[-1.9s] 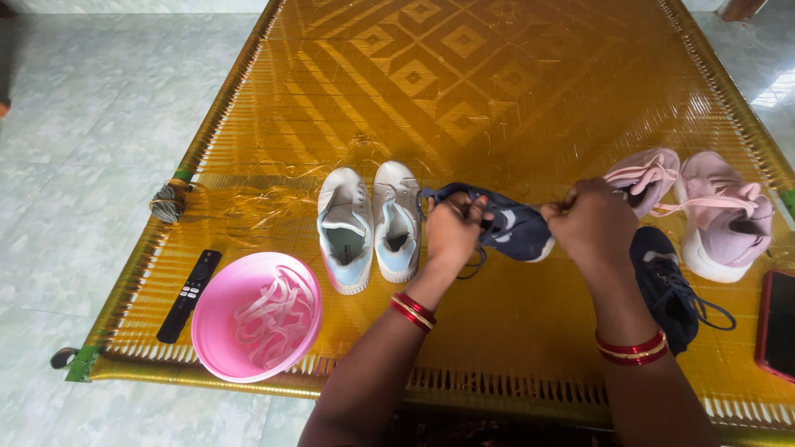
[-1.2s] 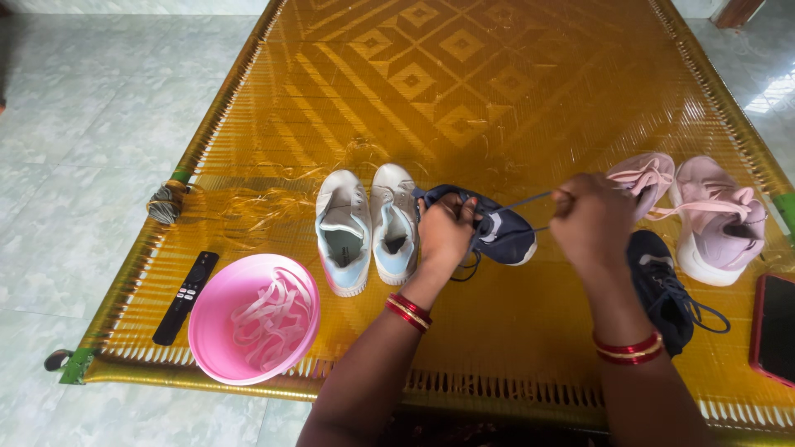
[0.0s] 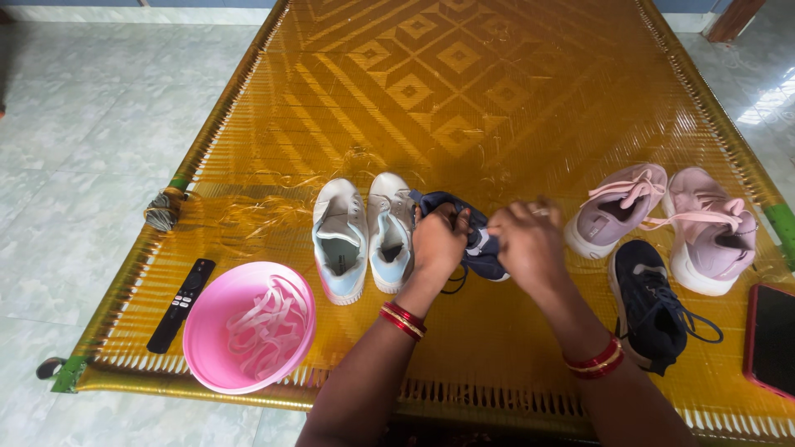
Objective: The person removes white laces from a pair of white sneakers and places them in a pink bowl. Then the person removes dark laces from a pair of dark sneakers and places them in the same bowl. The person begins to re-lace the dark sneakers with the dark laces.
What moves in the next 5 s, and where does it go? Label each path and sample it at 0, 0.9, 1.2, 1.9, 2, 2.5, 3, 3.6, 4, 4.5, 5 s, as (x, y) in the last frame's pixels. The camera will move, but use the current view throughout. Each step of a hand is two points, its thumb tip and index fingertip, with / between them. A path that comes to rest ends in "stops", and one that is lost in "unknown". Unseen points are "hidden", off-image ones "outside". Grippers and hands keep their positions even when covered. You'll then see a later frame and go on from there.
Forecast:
navy sneaker: (470, 238) (468, 232) (468, 234) (479, 253) (477, 254) (472, 251) (473, 256) (474, 252) (465, 257) (444, 258) (444, 258)
dark shoelace: (479, 240) (471, 240) (477, 243) (551, 221) (542, 221) (483, 251) (546, 220) (488, 243) (509, 238) (493, 255) (344, 156)
left hand: (467, 209)/(462, 224) (458, 239)/(468, 216) (458, 243)/(467, 218) (455, 261)/(473, 254) (459, 261)/(476, 250) (456, 254)/(469, 250) (453, 255)/(467, 258) (453, 256)/(465, 255) (443, 222)/(449, 211) (417, 209)/(412, 187) (323, 241)/(335, 213)
right hand: (498, 230)/(498, 225) (481, 241)/(475, 228) (477, 235)/(479, 226) (632, 170)/(635, 171) (585, 184)/(588, 170) (488, 254)/(482, 253) (599, 187)/(594, 184) (492, 237)/(490, 235) (487, 275)/(489, 267) (478, 239)/(480, 233) (349, 135)/(350, 131)

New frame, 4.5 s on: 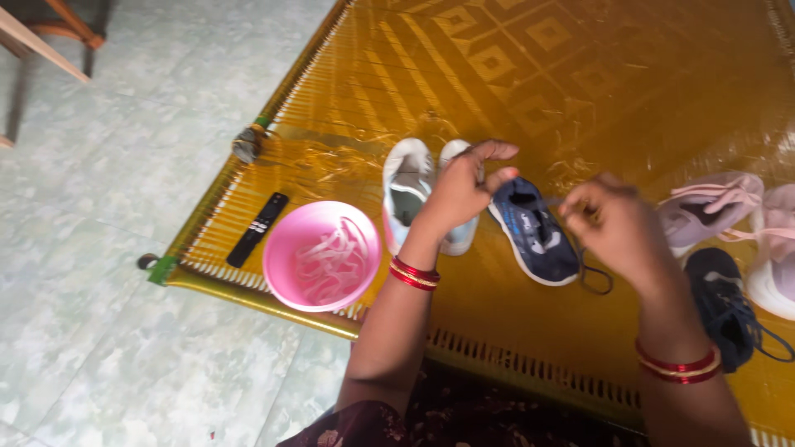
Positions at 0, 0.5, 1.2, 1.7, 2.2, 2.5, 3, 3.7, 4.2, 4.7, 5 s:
navy sneaker: (532, 231) (532, 231) (532, 231) (532, 231) (528, 226) (537, 219) (530, 211) (527, 219) (516, 203) (516, 202) (527, 203)
dark shoelace: (574, 236) (458, 104) (347, 237) (346, 238) (337, 255) stops
left hand: (513, 172)/(511, 150) (416, 188)/(433, 162) (304, 241)/(302, 192) (310, 260)/(297, 243) (487, 239)/(478, 222) (485, 209)/(480, 201) (525, 208)/(513, 191) (523, 203)/(532, 192) (516, 171)/(517, 158) (520, 169)/(520, 161) (536, 198)/(546, 160)
right hand: (568, 214)/(572, 208) (488, 76)/(491, 72) (354, 224)/(353, 219) (422, 192)/(417, 187) (509, 222)/(527, 204) (542, 222)/(535, 210) (565, 221)/(546, 208) (557, 219)/(546, 201) (541, 226)/(535, 208) (540, 229)/(533, 205) (569, 236)/(567, 209)

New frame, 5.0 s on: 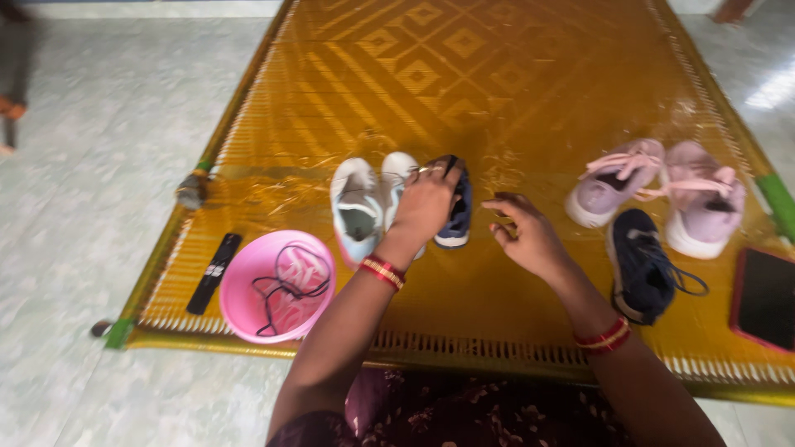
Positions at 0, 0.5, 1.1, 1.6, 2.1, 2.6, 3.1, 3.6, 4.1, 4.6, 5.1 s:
navy sneaker: (453, 202) (451, 184) stops
navy sneaker: (640, 266) (640, 266) (635, 271) (511, 239) stops
dark shoelace: (665, 267) (665, 267) (656, 255) (524, 229) (526, 227) (526, 223) (523, 211) (514, 210) (511, 218) (506, 224) (506, 217)
left hand: (458, 197)/(459, 162) (451, 230)/(459, 197) (447, 224)/(451, 202) (446, 229)/(452, 206) (513, 221)/(515, 213) (510, 222)/(518, 210) (513, 226)/(510, 213) (507, 221)/(504, 208) (504, 219)/(508, 212) (504, 234)/(501, 221) (502, 215)/(496, 210)
right hand: (493, 226)/(485, 202) (669, 278)/(683, 248) (658, 271)/(676, 249) (524, 241)/(531, 223) (527, 225)/(528, 207) (535, 205)/(532, 196) (542, 197)/(546, 172) (513, 226)/(520, 212) (517, 221)/(521, 215) (522, 226)/(519, 218) (513, 227)/(517, 217)

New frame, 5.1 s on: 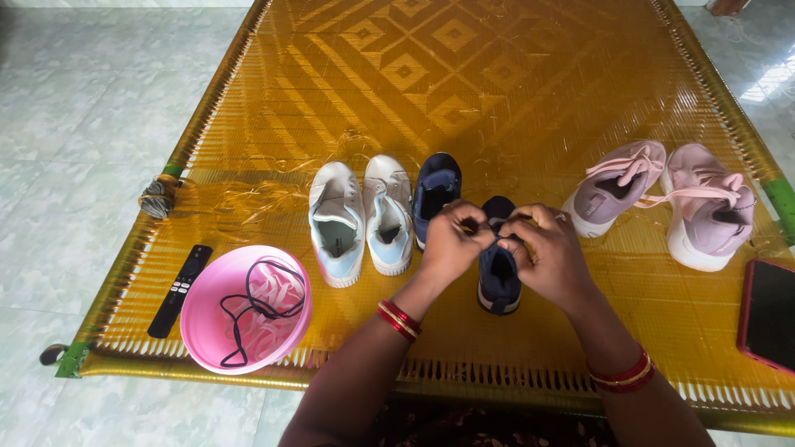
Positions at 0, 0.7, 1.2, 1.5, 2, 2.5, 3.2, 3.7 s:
dark shoelace: (494, 231) (493, 228) (489, 225) (490, 225) (505, 225) (511, 238) (505, 236) (505, 235)
left hand: (490, 229)/(484, 225) (491, 211)/(492, 216) (473, 208)/(474, 211) (474, 213)/(480, 220) (470, 211)/(484, 206) (509, 250)/(507, 231) (464, 227)/(479, 199) (493, 245)/(493, 233)
right hand: (501, 244)/(506, 233) (505, 244)/(507, 233) (504, 245)/(510, 233) (497, 252)/(506, 231) (525, 234)/(524, 228) (530, 233)/(521, 222) (511, 238)/(515, 226) (509, 243)/(519, 232)

